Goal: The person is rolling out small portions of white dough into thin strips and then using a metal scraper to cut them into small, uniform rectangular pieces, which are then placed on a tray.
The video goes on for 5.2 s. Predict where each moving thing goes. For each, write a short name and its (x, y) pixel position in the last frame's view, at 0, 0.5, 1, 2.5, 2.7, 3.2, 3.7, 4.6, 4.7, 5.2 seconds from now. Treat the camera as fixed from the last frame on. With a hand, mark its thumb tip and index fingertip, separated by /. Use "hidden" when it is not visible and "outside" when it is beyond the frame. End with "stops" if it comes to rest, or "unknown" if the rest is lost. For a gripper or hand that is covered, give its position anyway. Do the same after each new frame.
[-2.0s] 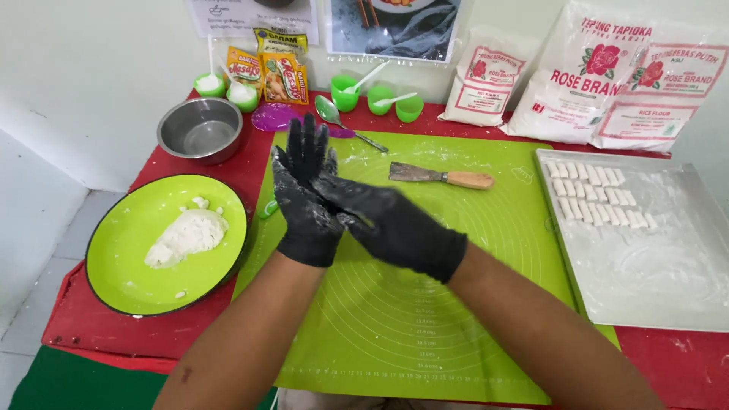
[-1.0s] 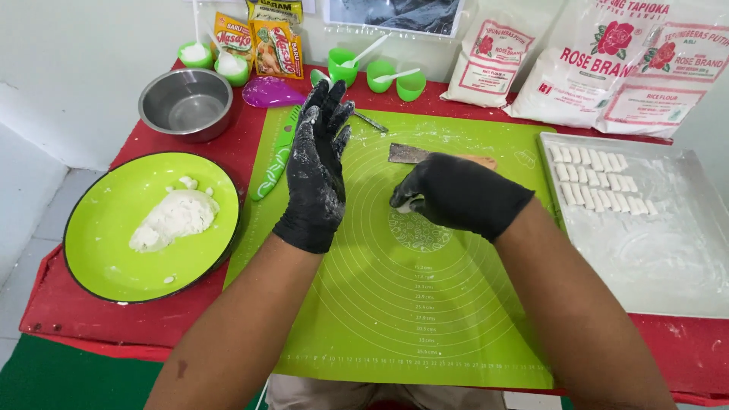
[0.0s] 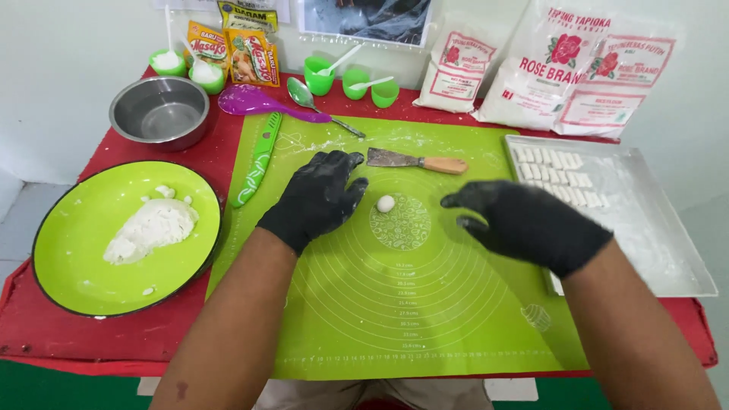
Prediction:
metal scraper with wooden handle: (418, 162) (416, 156) (498, 250) (488, 238) (480, 242) (455, 185) (496, 189) (491, 174) (490, 167) (498, 135)
left hand: (366, 185)/(363, 160) (417, 261)/(409, 185) (444, 303)/(441, 227) (450, 310)/(446, 248) (449, 308)/(448, 253) (451, 307)/(451, 251) (447, 311)/(447, 252) (446, 312)/(453, 257) (445, 312)/(452, 258) (457, 258)/(454, 214)
right hand: (461, 220)/(449, 202) (431, 174)/(422, 154) (518, 287)/(509, 258) (502, 272)/(488, 235) (494, 278)/(476, 245) (467, 209)/(454, 184) (501, 221)/(487, 188) (495, 197)/(486, 181) (496, 192)/(486, 176) (504, 166)/(500, 142)

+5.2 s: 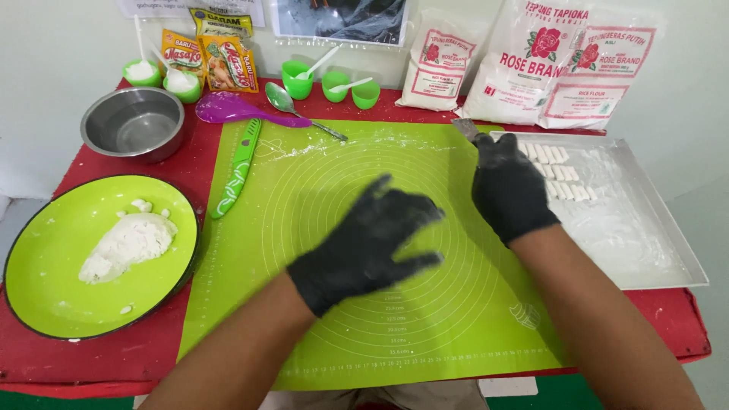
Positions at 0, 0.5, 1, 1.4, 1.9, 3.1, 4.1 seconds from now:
small piece of white dough: (370, 208) (370, 208) (384, 227) (398, 245) hidden hidden (387, 224)
metal scraper with wooden handle: (473, 136) (453, 166) stops
left hand: (441, 261)/(435, 217) (336, 162)/(340, 138) (347, 260)/(331, 181) (342, 265)/(314, 174) stops
right hand: (488, 163)/(483, 139) (432, 179)/(424, 154) (415, 264)/(384, 233) (395, 272)/(382, 220) (306, 181)/(287, 141) (367, 272)/(351, 218) (396, 304)/(379, 247)

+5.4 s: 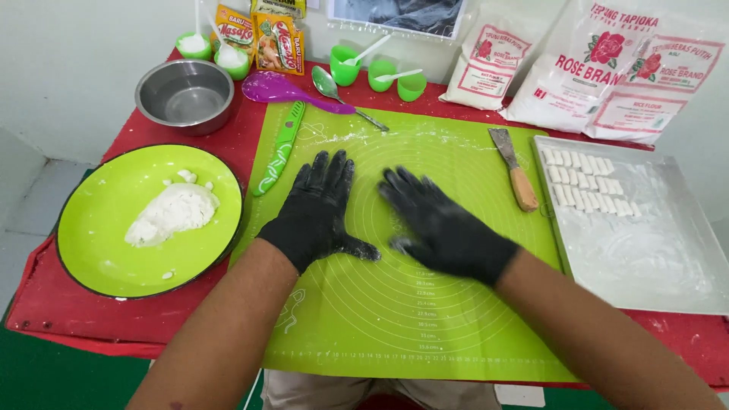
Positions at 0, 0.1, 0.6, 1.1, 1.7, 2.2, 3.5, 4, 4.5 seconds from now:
small piece of white dough: hidden hidden (438, 240) (436, 238) (434, 230) (437, 218) (441, 208) (436, 216) (429, 227)
left hand: (374, 255)/(351, 167) (376, 255)/(352, 166) (374, 257)/(351, 161) (376, 256)/(360, 166) (394, 244)/(392, 180) (418, 250)/(423, 196) (436, 218)/(437, 194) (436, 223)/(433, 200) (426, 227)/(428, 197)
right hand: (388, 243)/(379, 187) (414, 276)/(403, 217) (437, 268)/(441, 215) (428, 245)/(425, 228) (428, 238)/(423, 217) (430, 236)/(435, 208) (439, 226)/(447, 196) (441, 227)/(443, 211) (435, 231)/(429, 210)

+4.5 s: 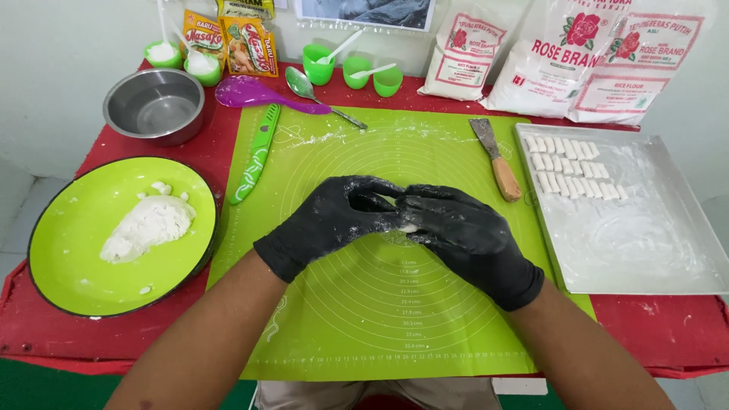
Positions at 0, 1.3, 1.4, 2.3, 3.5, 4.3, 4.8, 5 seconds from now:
small piece of white dough: (408, 227) (424, 228) (422, 233) hidden (420, 219) (409, 217) (421, 221) (421, 222)
left hand: (405, 226)/(407, 195) (419, 230)/(428, 218) (420, 237)/(427, 220) (419, 228)/(422, 209) (418, 217)/(419, 199) (420, 230)/(422, 206) (413, 222)/(419, 207) (418, 222)/(417, 206)
right hand: (413, 230)/(406, 210) (407, 244)/(420, 209) (405, 245)/(418, 210) (408, 232)/(413, 206) (411, 226)/(410, 199) (408, 233)/(410, 203) (417, 231)/(415, 206) (414, 234)/(411, 202)

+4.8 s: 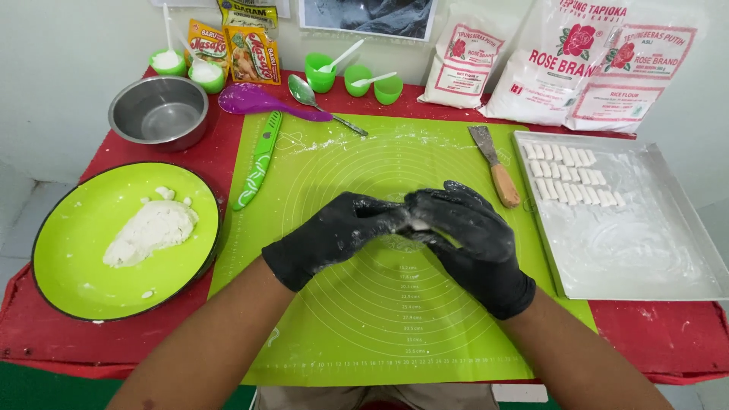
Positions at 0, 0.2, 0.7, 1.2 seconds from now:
small piece of white dough: (418, 224) (419, 225) (421, 222) (443, 207)
left hand: (411, 225)/(416, 211) (416, 226)/(414, 210) (413, 220)/(413, 201) (374, 218)/(370, 182)
right hand: (415, 234)/(413, 209) (411, 237)/(408, 205) (416, 231)/(415, 206) (443, 219)/(431, 201)

